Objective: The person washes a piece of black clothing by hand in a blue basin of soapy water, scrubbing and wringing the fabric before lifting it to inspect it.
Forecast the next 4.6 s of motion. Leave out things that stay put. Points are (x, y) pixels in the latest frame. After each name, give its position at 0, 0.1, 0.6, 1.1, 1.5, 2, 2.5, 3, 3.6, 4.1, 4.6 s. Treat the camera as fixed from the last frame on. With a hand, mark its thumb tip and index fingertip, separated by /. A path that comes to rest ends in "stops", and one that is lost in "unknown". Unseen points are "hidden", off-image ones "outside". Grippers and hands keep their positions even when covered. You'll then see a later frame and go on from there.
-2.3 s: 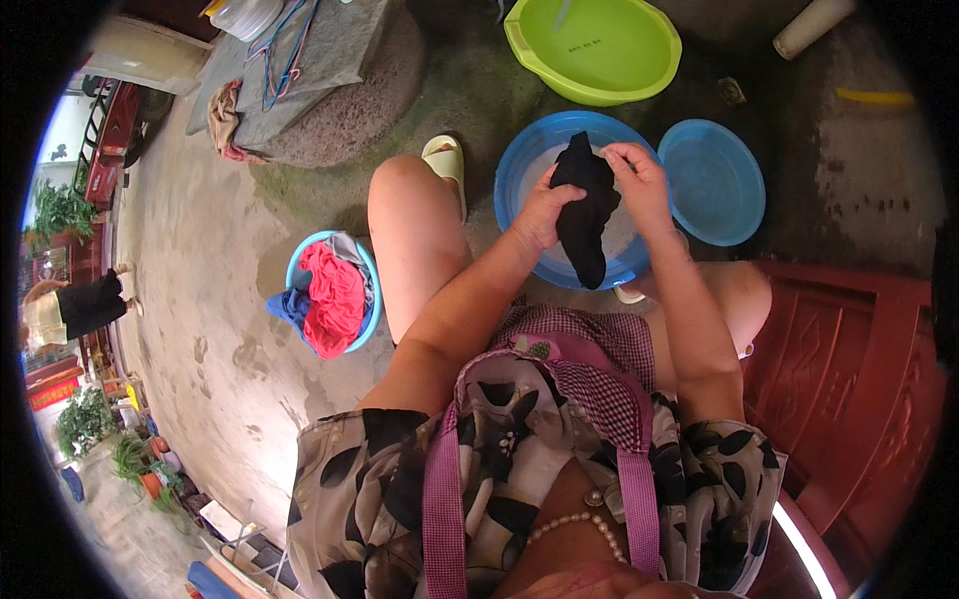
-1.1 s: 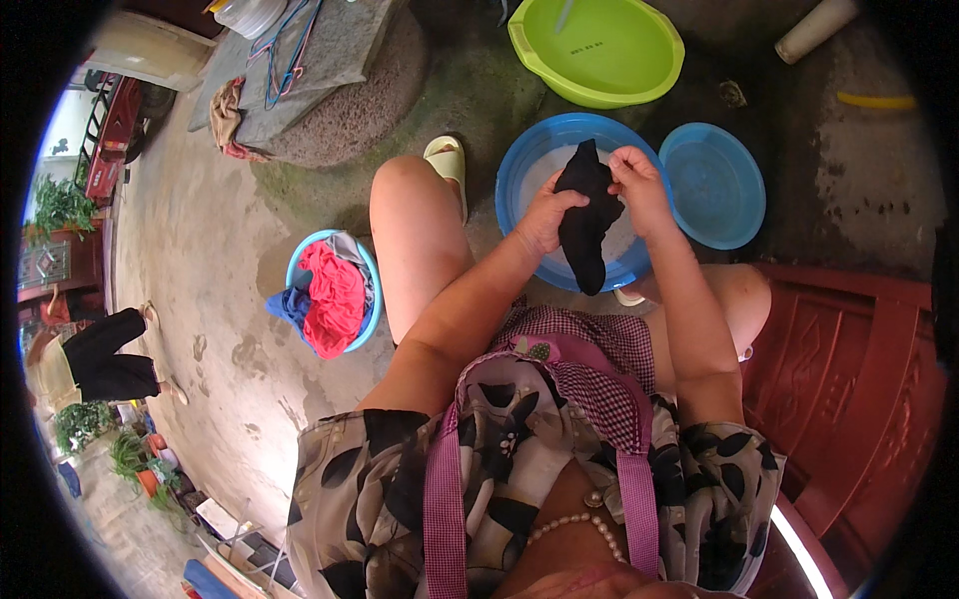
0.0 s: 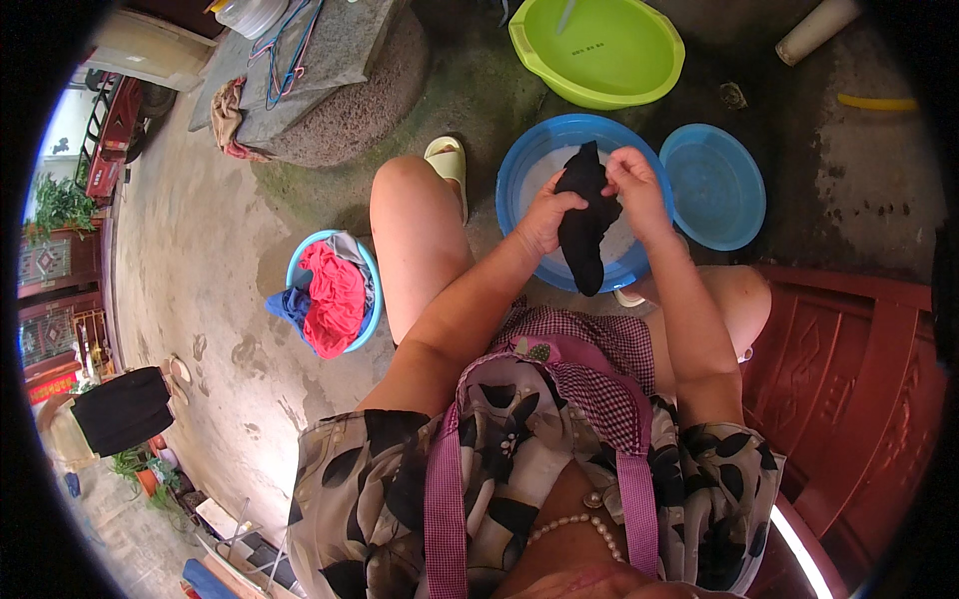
black garment: (586, 214) (587, 213) (586, 210) (580, 207) (570, 210) (563, 215) (565, 212) (585, 190) (589, 213) (577, 213) (574, 213)
left hand: (581, 200)/(590, 169) (580, 199)/(589, 167) (577, 198)/(588, 165) (563, 190)/(589, 168) (547, 179)/(588, 171) (553, 173)/(579, 170) (552, 176)/(577, 169) (551, 172)/(583, 162) (567, 165)/(597, 173) stops
right hand: (607, 158)/(605, 163) (616, 154)/(613, 158) (628, 149)/(623, 159) (617, 152)/(606, 164) (623, 148)/(605, 148) (594, 167)/(580, 158) (590, 167)/(578, 166) (633, 146)/(627, 148) (588, 177)/(597, 148) (583, 187)/(593, 153) (583, 190)/(596, 153)

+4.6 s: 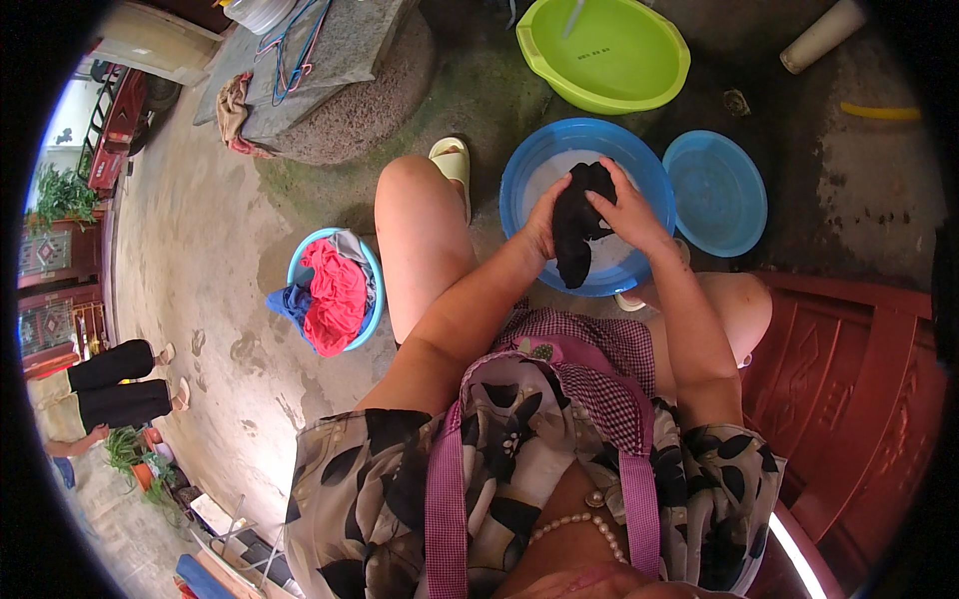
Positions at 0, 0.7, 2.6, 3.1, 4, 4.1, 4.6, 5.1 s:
black garment: (578, 216) (578, 217) (592, 197) (590, 195) (554, 203) (577, 200) (582, 205) (581, 195)
left hand: (568, 173)/(596, 177) (545, 180)/(576, 183) (571, 182)/(582, 187) (591, 191)/(593, 192) (573, 196)/(588, 188) (584, 190)/(599, 188) (576, 186)/(594, 186) (560, 163)/(586, 166)
right hand: (588, 193)/(602, 157) (586, 203)/(577, 176) (604, 187)/(607, 159) (587, 193)/(607, 159) (565, 207)/(574, 209) (582, 184)/(591, 192) (593, 179)/(598, 177) (592, 184)/(600, 176)

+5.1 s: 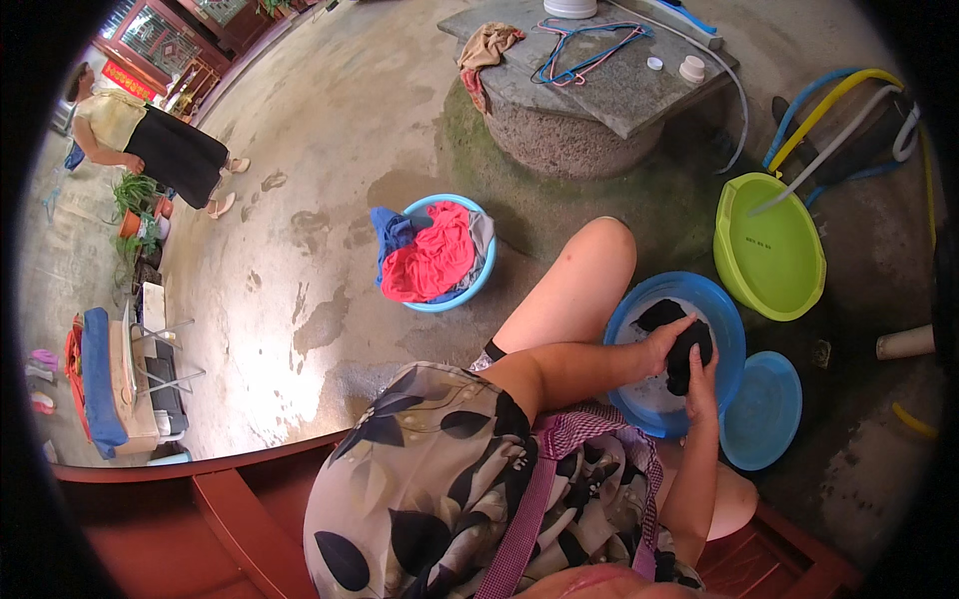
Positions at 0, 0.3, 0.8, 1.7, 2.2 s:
black garment: (683, 344) (703, 348) (682, 345) stops
left hand: (690, 311)/(702, 326) (689, 311)/(683, 326) (694, 316)/(700, 347) (692, 322)/(697, 342) (692, 317)/(697, 339)
right hand: (697, 343)/(702, 341) (706, 345)/(723, 342) (672, 360)/(693, 355) stops

